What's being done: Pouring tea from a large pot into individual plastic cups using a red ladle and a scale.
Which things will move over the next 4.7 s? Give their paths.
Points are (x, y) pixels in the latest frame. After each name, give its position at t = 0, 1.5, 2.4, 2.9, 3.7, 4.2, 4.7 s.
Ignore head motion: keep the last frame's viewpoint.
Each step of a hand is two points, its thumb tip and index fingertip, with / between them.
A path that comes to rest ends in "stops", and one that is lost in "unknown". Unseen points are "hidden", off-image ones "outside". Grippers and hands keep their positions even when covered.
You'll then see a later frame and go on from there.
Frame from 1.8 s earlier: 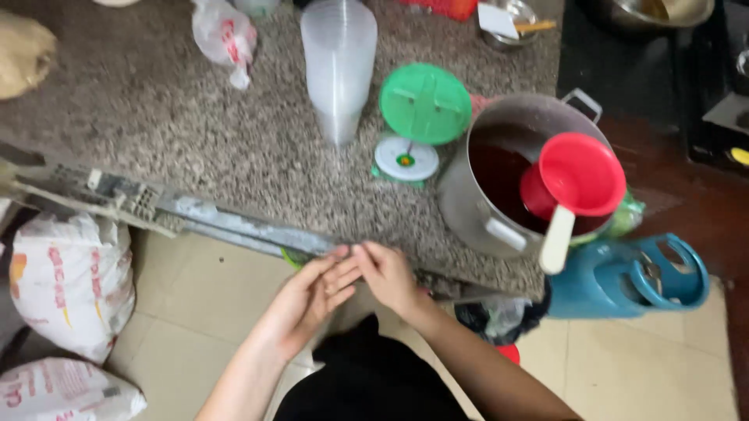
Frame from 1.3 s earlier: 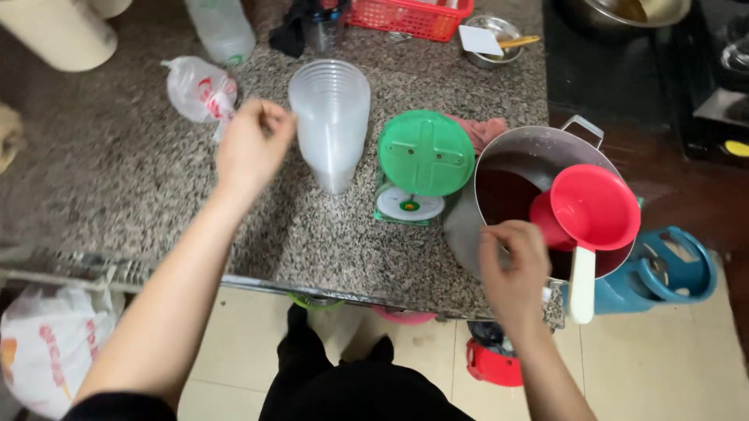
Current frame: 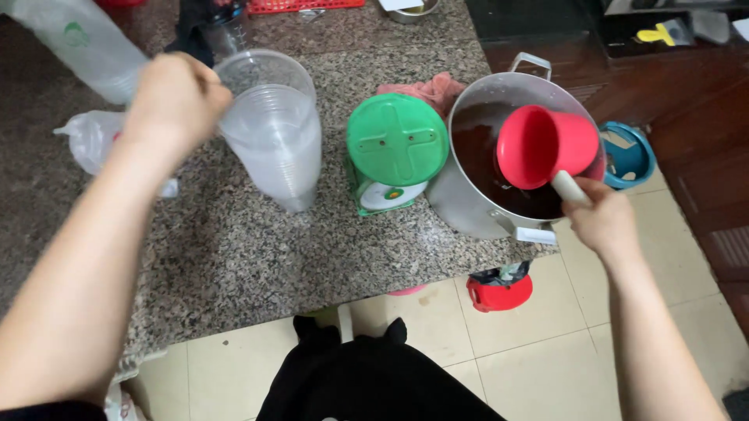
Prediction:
red ladle with white handle: (548, 150) (580, 76) (559, 57) (561, 59) (552, 68) (546, 71) (542, 71)
clear plastic cup: (269, 117) (445, 126) (452, 125) stops
left hand: (210, 96)/(214, 106) (410, 121)/(413, 122) (420, 122)/(419, 129) (418, 124)/(419, 126) (411, 120)/(412, 122) (408, 125)/(403, 117) (406, 128)/(401, 118)
right hand: (575, 210)/(573, 184) (663, 173)/(648, 147) (642, 163)/(643, 109) (638, 166)/(644, 108) (628, 164)/(636, 106) (624, 166)/(634, 107) (619, 161)/(633, 104)

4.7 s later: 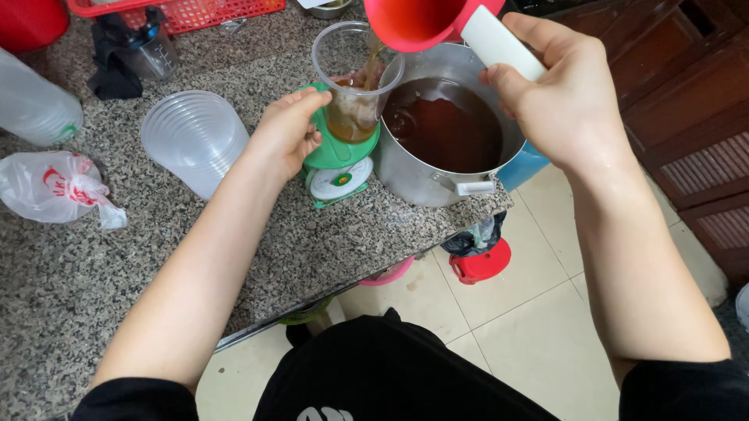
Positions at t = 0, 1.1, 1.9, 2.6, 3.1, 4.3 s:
red ladle with white handle: (435, 18) (428, 23) (460, 23) (481, 86) (484, 81) (460, 80)
stack of clear plastic cups: (195, 143) (195, 143) (195, 143) (208, 152) (219, 113) (275, 21)
small knotted plastic bag with red print: (53, 186) (53, 186) (53, 186) (53, 186) (53, 186) (54, 165)
left hand: (322, 97)/(318, 90) (324, 105)/(318, 93) (315, 105)/(310, 93) (200, 155)/(110, 154) (199, 114)/(201, 120) (73, 175)/(20, 166)
right hand: (499, 76)/(498, 19) (493, 78)/(492, 16) (533, 57)/(522, 18) (495, 134)/(499, 121) (502, 134)/(495, 121) (458, 131)/(464, 127)

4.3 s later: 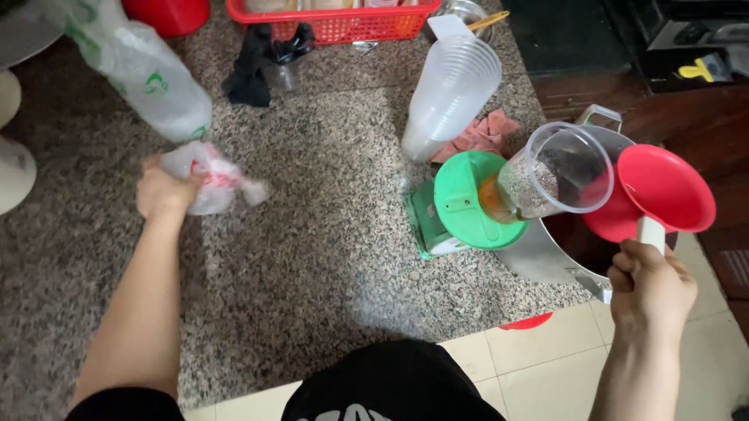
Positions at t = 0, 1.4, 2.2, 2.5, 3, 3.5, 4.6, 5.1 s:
red ladle with white handle: (651, 196) (669, 180) (690, 204) (681, 200) (709, 195) (706, 168) (610, 180) (624, 178)
clear plastic cup: (548, 175) (548, 175) (548, 175) (548, 175) (552, 169) (550, 141) (168, 128) (169, 126)
small knotted plastic bag with red print: (206, 178) (394, 88) stops
long plastic sleeve with green print: (140, 70) (145, 52) (329, 26) (344, 39) stops
left hand: (204, 177)/(158, 159) (192, 98)/(115, 65) (355, 94)/(303, 70) (426, 101)/(427, 85) (525, 146)/(506, 158) (496, 98)/(492, 100) (155, 137)/(162, 146) (284, 153)/(275, 151)
right hand: (633, 247)/(641, 244) (641, 251)/(654, 239) (645, 281)/(674, 259) (644, 280)/(663, 254) (684, 269)/(698, 248) (695, 249)/(698, 220) (607, 230)/(616, 220) (597, 229)/(607, 218)

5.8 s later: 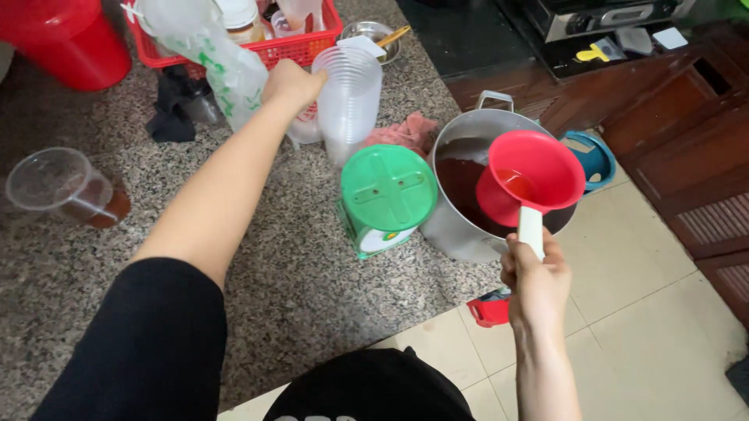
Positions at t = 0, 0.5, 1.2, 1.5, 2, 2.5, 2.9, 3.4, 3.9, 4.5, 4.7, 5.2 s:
red ladle with white handle: (529, 180) (533, 178) (537, 177) (539, 180) (538, 174) (506, 175) (485, 180) (509, 177) (593, 115) (536, 109) (532, 106) (540, 104)
clear plastic cup: hidden hidden hidden (330, 83) (350, 30) (418, 135) (417, 154) stops
left hand: (323, 75)/(297, 83) (319, 83)/(308, 87) (302, 83)/(301, 86) (298, 75)/(282, 69) (312, 8)/(313, 17) (391, 125)/(385, 123) (396, 144)/(388, 147) (393, 145)/(380, 148) (385, 152)/(390, 152) stops
right hand: (517, 248)/(527, 223) (523, 247)/(531, 222) (528, 247)/(535, 219) (529, 249)/(538, 222) (526, 246)/(535, 217) (520, 237)/(523, 203) (513, 232)/(499, 203) (552, 224)/(550, 200) (665, 206)/(648, 159) (613, 206)/(606, 151) (609, 205)/(609, 148) (616, 201)/(620, 141)

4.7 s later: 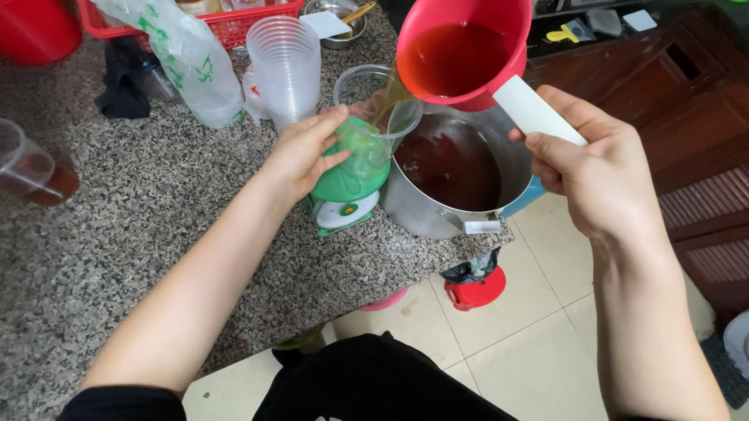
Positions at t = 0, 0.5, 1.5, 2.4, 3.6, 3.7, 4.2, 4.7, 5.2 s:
red ladle with white handle: (463, 50) (471, 48) (464, 57) (460, 63) (457, 64) (457, 64) (457, 67) (486, 95) (468, 107)
clear plastic cup: (374, 117) (373, 118) (371, 116) (371, 116) (371, 116) (371, 116) (371, 116) (367, 122) (296, 79)
left hand: (339, 112)/(350, 116) (335, 114)/(346, 118) (321, 122)/(330, 116) (316, 126)/(321, 116) (310, 126)/(318, 111) (310, 126)/(316, 112) (315, 119)/(326, 119) (339, 114)/(340, 100) (253, 99)/(240, 61)
right hand: (536, 142)/(536, 91) (541, 138)/(546, 83) (529, 132)/(539, 75) (527, 130)/(536, 72) (528, 131)/(538, 70) (526, 131)/(537, 72) (539, 130)/(538, 71) (540, 159)/(535, 127) (504, 156)/(505, 133)

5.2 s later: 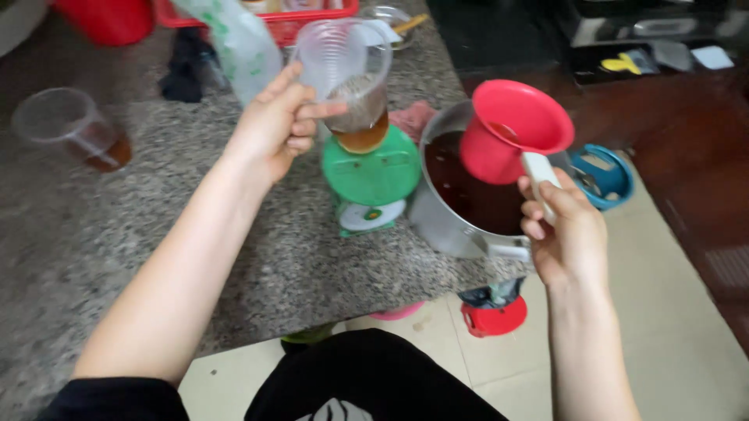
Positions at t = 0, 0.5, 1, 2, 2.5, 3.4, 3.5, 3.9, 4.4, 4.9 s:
red ladle with white handle: (515, 133) (500, 134) (471, 134) (496, 142) (509, 139) (503, 157) (499, 158) (487, 161) (502, 148) (539, 63)
clear plastic cup: (349, 84) (99, 150) (79, 179) (91, 179) stops
clear plastic cup: hidden hidden hidden hidden (361, 62) (417, 47) (415, 58) (414, 114) (404, 117) (404, 120)
left hand: (306, 98)/(299, 61) (84, 165)/(56, 144) (74, 194)/(38, 194) (334, 55)/(319, 53) (329, 26)/(328, 26) outside/(372, 9) (381, 28)/(368, 45) (388, 90)/(375, 101) (380, 95)/(367, 105) (379, 97)/(382, 113)
right hand: (546, 187)/(550, 164) (506, 180)/(510, 162) (482, 169)/(485, 152) (483, 191)/(487, 177) (497, 193)/(513, 180) (512, 197)/(530, 189) (502, 200)/(517, 187) (494, 206)/(498, 185) (550, 193)/(549, 178) (611, 154)/(619, 106)

